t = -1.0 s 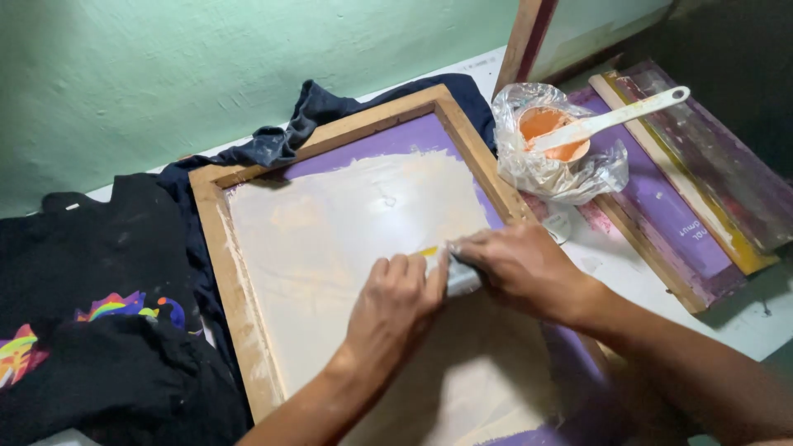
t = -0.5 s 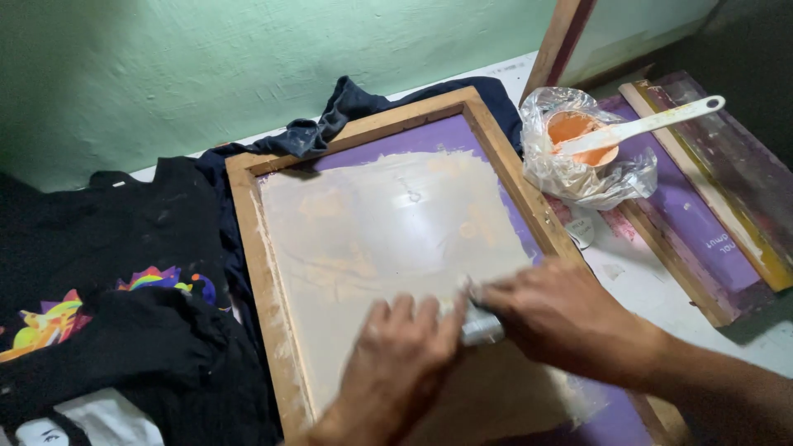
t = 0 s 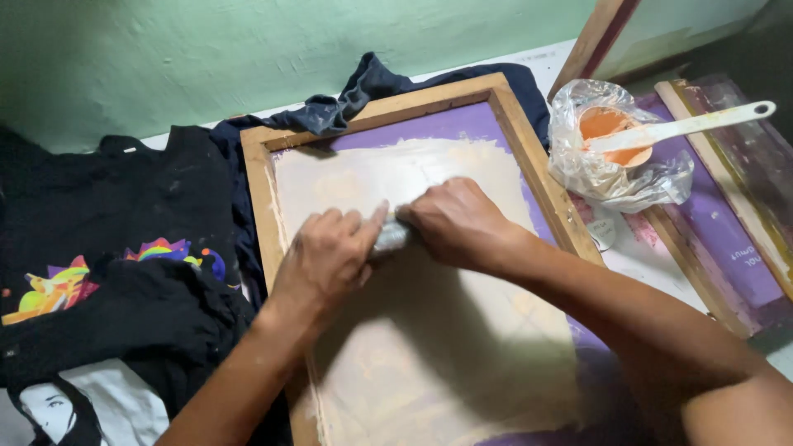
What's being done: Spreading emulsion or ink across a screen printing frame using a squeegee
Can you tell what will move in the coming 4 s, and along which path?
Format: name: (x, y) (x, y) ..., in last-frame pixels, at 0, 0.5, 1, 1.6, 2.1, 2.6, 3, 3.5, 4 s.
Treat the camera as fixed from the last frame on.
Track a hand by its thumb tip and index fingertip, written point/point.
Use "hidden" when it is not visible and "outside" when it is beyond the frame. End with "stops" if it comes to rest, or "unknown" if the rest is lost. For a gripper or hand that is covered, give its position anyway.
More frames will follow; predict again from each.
squeegee with yellow blade: (390, 233) (449, 406) (337, 222) (408, 405) (327, 221) (397, 436) (343, 195) (412, 379) (335, 200)
left hand: (368, 264)/(384, 218) (420, 375)/(441, 357) (318, 260)/(332, 196) (385, 393)/(404, 358) (315, 258)/(323, 212) unknown
right hand: (421, 236)/(426, 234) (474, 388)/(474, 375) (382, 215)/(378, 222) (433, 378)/(439, 373) (362, 215)/(364, 216) (416, 423)/(418, 397) (382, 194)/(383, 198) (445, 369)/(430, 347) (379, 200)/(379, 202)

